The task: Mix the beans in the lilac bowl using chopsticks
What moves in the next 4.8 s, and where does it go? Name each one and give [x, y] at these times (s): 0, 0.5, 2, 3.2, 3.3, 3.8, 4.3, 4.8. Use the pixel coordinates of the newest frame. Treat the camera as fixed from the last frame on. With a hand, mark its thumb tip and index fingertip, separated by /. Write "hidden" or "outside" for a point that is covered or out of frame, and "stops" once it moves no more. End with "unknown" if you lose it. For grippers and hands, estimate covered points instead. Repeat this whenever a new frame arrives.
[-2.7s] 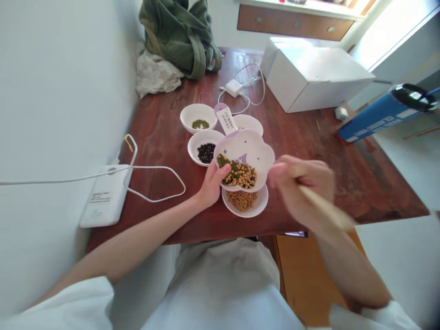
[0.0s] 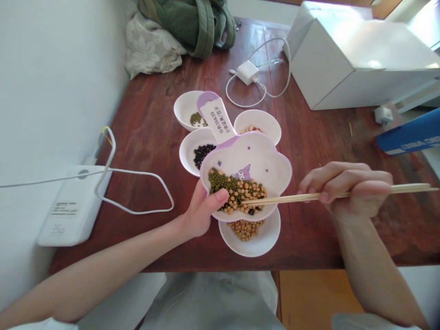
lilac flower-shaped bowl of mixed beans: [245, 176] [242, 173] [236, 167] stops
pair of wooden chopsticks: [337, 195] [345, 202] [351, 200] [351, 214] [351, 216] [345, 198] [333, 194] [328, 190]
left hand: [226, 191]/[234, 164] [223, 188]/[229, 162] [215, 184]/[217, 158] [214, 183]/[220, 159] stops
right hand: [385, 196]/[321, 204] [393, 199]/[322, 209] [432, 207]/[353, 209] unknown

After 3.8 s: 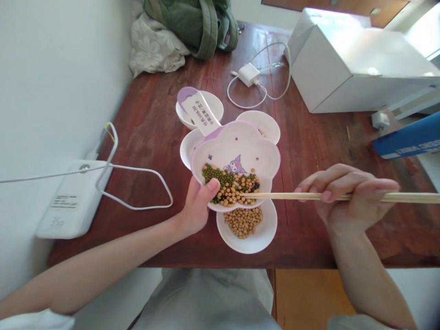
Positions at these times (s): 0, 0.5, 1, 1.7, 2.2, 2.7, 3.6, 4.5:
pair of wooden chopsticks: [338, 196] [327, 193] [323, 189] [311, 193] [305, 195] [307, 198] [298, 201] [312, 189]
right hand: [387, 186]/[325, 202] [375, 180]/[317, 200] [384, 170]/[324, 196] [365, 181]/[311, 201] [351, 187]/[300, 202] [352, 195]/[297, 203] [338, 201]/[291, 207] [345, 187]/[301, 196]

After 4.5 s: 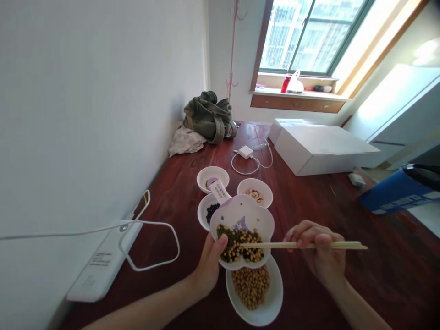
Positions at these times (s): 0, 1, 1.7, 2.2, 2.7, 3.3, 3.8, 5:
lilac flower-shaped bowl of mixed beans: [242, 231] [244, 231] [251, 237] [247, 235] [246, 230] [247, 232] [246, 230] [245, 228]
pair of wooden chopsticks: [304, 245] [292, 248] [290, 249] [288, 250] [293, 250] [295, 251] [291, 253] [288, 249]
left hand: [224, 233]/[232, 221] [221, 234]/[231, 222] [232, 241]/[238, 212] [226, 236]/[237, 218] [228, 233]/[238, 222] [229, 235]/[238, 219] stops
right hand: [323, 241]/[299, 252] [313, 236]/[293, 252] unknown

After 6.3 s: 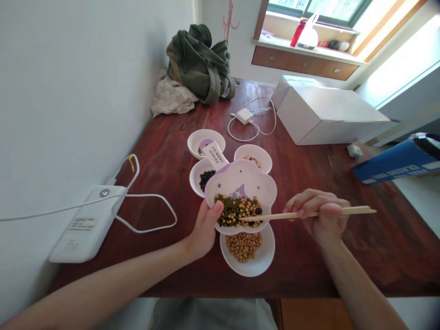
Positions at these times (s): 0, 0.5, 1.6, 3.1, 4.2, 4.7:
pair of wooden chopsticks: [307, 214] [325, 217] [339, 210] [316, 214] [330, 223] [330, 223]
right hand: [336, 209]/[301, 219] [357, 226]/[310, 226] [335, 222]/[303, 220] [347, 208]/[309, 223] [373, 237]/[317, 231] [356, 233]/[309, 233]

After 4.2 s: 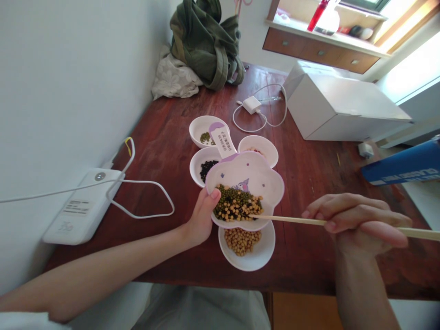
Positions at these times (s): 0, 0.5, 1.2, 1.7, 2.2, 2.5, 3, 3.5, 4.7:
pair of wooden chopsticks: [342, 225] [341, 225] [341, 229] [341, 224] [340, 222] [339, 221] [337, 224] [336, 219] [329, 220]
right hand: [396, 246]/[325, 232] [374, 239]/[314, 233] [365, 245]/[312, 235] [383, 234]/[322, 233] [386, 228]/[321, 228] [377, 224]/[317, 227] [370, 222]/[315, 229] [369, 208]/[318, 224] [377, 217]/[316, 225]

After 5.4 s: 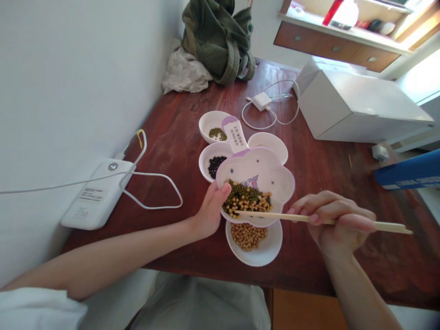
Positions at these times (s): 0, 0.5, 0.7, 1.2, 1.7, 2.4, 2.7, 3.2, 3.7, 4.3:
pair of wooden chopsticks: [323, 220] [308, 219] [316, 218] [315, 217] [311, 214] [313, 211] [313, 218] [318, 219] [311, 216] [310, 219]
right hand: [362, 226]/[309, 227] [342, 223]/[298, 225] [364, 219]/[310, 225] [343, 217]/[301, 222] [342, 212]/[300, 219] [355, 205]/[308, 216] [340, 220]/[298, 222] [342, 222]/[301, 225] [345, 215]/[303, 221] [334, 223]/[300, 223]

